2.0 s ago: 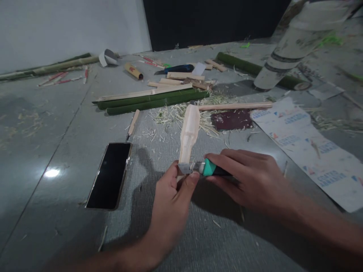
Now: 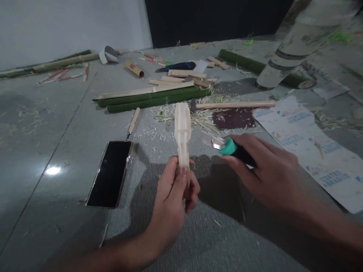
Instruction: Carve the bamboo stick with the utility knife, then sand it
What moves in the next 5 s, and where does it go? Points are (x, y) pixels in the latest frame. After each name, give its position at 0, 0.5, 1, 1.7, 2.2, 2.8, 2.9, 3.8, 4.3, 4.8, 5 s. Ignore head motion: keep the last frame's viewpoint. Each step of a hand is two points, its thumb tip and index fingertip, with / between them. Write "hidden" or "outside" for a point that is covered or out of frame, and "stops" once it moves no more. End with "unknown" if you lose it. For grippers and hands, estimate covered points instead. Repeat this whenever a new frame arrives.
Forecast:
pale carved bamboo stick: (183, 144) (184, 142) (185, 144) (187, 147) (187, 148) (186, 144) (184, 144) (183, 144) (190, 151) (181, 143) (185, 142)
teal and black utility knife: (230, 148) (215, 166) (213, 169) (216, 169) (218, 168) (222, 161) (220, 164) (218, 161) (218, 166) (215, 167) (215, 167)
left hand: (187, 163)/(195, 167) (188, 166)/(194, 170) (190, 167)/(187, 181) (191, 165)/(183, 188) (193, 167)/(188, 186) (188, 168)/(190, 177) (188, 169)/(189, 178) (185, 162)/(190, 176) (186, 165)/(186, 193) (190, 168)/(189, 173) (193, 170)/(192, 177)
right hand: (225, 155)/(226, 146) (216, 171)/(211, 163) (213, 173)/(212, 164) (213, 173)/(216, 165) (216, 174)/(216, 164) (219, 168)/(216, 159) (218, 172)/(213, 162) (216, 169)/(212, 160) (216, 173)/(210, 161) (214, 172)/(210, 164) (214, 173)/(211, 166)

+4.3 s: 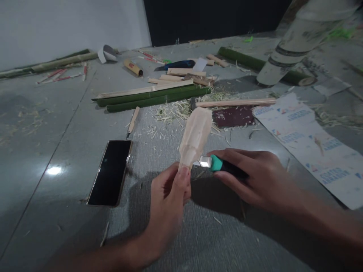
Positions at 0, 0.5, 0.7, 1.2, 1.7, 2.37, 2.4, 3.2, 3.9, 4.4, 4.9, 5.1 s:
pale carved bamboo stick: (190, 149) (181, 141) (185, 141) (186, 143) (188, 143) (186, 143) (186, 142) (187, 142) (182, 140) stops
teal and black utility knife: (218, 164) (215, 165) (214, 165) (215, 166) (217, 167) (218, 168) (218, 167) (220, 167) (214, 167) (212, 169) stops
left hand: (185, 163)/(186, 191) (190, 167)/(189, 172) (193, 168)/(191, 175) (190, 163)/(183, 182) (191, 162)/(182, 182) (192, 163)/(183, 182) (193, 164)/(183, 182) (195, 169)/(188, 178) (194, 172)/(188, 154) (198, 170)/(190, 154) (198, 168)/(191, 161) (197, 167)/(191, 165)
right hand: (216, 171)/(210, 160) (214, 170)/(210, 162) (213, 171)/(211, 164) (214, 173)/(214, 163) (214, 175)/(219, 168) (213, 174)/(220, 171) (213, 174)/(218, 170) (220, 172)/(213, 167) (213, 175)/(210, 166) (213, 175)/(209, 166) (211, 177)/(211, 169) (211, 176)/(211, 169)

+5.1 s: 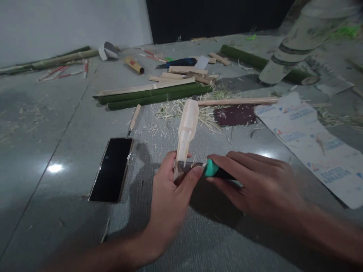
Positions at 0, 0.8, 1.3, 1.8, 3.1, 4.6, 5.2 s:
pale carved bamboo stick: (184, 139) (189, 144) (187, 141) (191, 145) (180, 141) (204, 162) (184, 187)
teal and black utility knife: (212, 168) (219, 159) (212, 170) (220, 159) (223, 152) (263, 134) (216, 167)
left hand: (198, 164)/(192, 163) (204, 175)/(189, 157) (202, 171)/(188, 152) (200, 172)/(192, 157) (203, 170)/(196, 147) (184, 156)/(189, 161) (182, 157)/(193, 160)
right hand: (212, 174)/(212, 167) (218, 165)/(219, 159) (213, 177)/(209, 166) (220, 163)/(218, 155) (220, 159)/(220, 153) (252, 144)/(252, 136) (217, 174)/(211, 164)

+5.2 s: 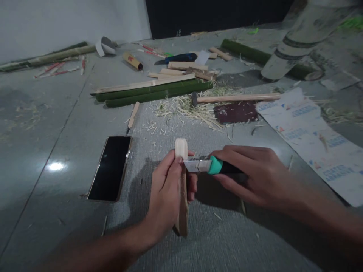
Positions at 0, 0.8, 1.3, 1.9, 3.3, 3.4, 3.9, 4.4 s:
pale carved bamboo stick: (183, 186) (186, 188) (185, 185) (187, 184) (186, 184) (186, 184) (187, 179) (187, 176)
teal and black utility knife: (216, 165) (216, 164) (237, 131) (218, 162) (230, 149) (223, 158) (218, 163) (220, 159)
left hand: (181, 155)/(193, 158) (184, 157)/(191, 179) (185, 162)/(195, 163) (189, 160)/(192, 170) (185, 164)/(191, 177) (185, 164)/(193, 175) (187, 166)/(193, 158) (187, 162)/(190, 168)
right hand: (217, 173)/(211, 163) (217, 170)/(213, 161) (238, 137)/(236, 131) (219, 170)/(213, 158) (231, 156)/(227, 145) (224, 166)/(218, 154) (222, 171)/(214, 158) (221, 163)/(219, 153)

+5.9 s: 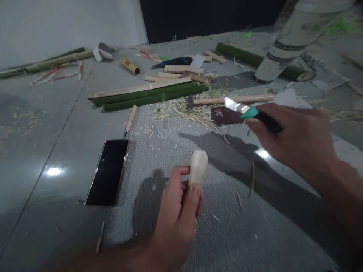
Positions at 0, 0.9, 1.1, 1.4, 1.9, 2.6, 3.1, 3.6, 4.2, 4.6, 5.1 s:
pale carved bamboo stick: (195, 186) (187, 179) (190, 181) (188, 180) (194, 185) (187, 193) (186, 194) (187, 195) (187, 196) (188, 196) (190, 198)
teal and black utility knife: (251, 113) (221, 148) (247, 119) (218, 160) (230, 130) (231, 141) (211, 167) (215, 162) (214, 170) (213, 169) (216, 162)
left hand: (194, 174)/(197, 178) (191, 173)/(193, 178) (194, 175)/(196, 180) (189, 169)/(192, 172) (195, 178)/(197, 183) (185, 167)/(194, 172) (183, 169)/(193, 172) (186, 175)/(194, 187) (184, 170)/(191, 173) (185, 170)/(192, 181) (188, 172)/(195, 185)
right hand: (245, 124)/(248, 121) (227, 148)/(225, 142) (243, 126)/(246, 124) (219, 168)/(213, 157) (234, 135)/(235, 131) (227, 150)/(229, 143) (209, 176)/(209, 166) (215, 165)/(216, 157) (215, 179)/(211, 168) (215, 177)/(210, 168) (217, 169)/(215, 159)

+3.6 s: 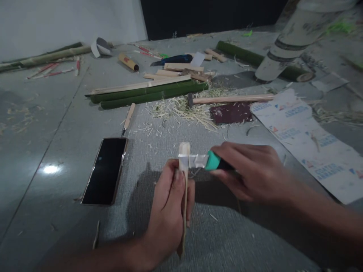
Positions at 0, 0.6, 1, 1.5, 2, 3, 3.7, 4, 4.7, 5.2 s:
pale carved bamboo stick: (185, 195) (185, 195) (185, 195) (188, 197) (184, 191) (194, 201) (185, 188) (185, 186) (185, 185) (189, 185)
teal and black utility knife: (213, 161) (212, 169) (211, 168) (214, 161) (211, 168) (237, 122) (213, 165) (213, 164) (219, 160) (249, 112)
left hand: (184, 174)/(192, 186) (182, 170)/(189, 172) (182, 169)/(190, 180) (186, 171)/(193, 185) (181, 166)/(188, 176) (188, 176)/(195, 191) (183, 168)/(183, 164) (183, 170)/(180, 165) (186, 172)/(183, 170) (188, 176)/(185, 172)
right hand: (213, 164)/(214, 156) (213, 178)/(209, 167) (212, 177)/(208, 167) (215, 168)/(213, 158) (211, 176)/(208, 164) (232, 130)/(237, 134) (214, 172)/(210, 162) (213, 172)/(211, 163) (219, 168)/(217, 158) (240, 124)/(249, 130)

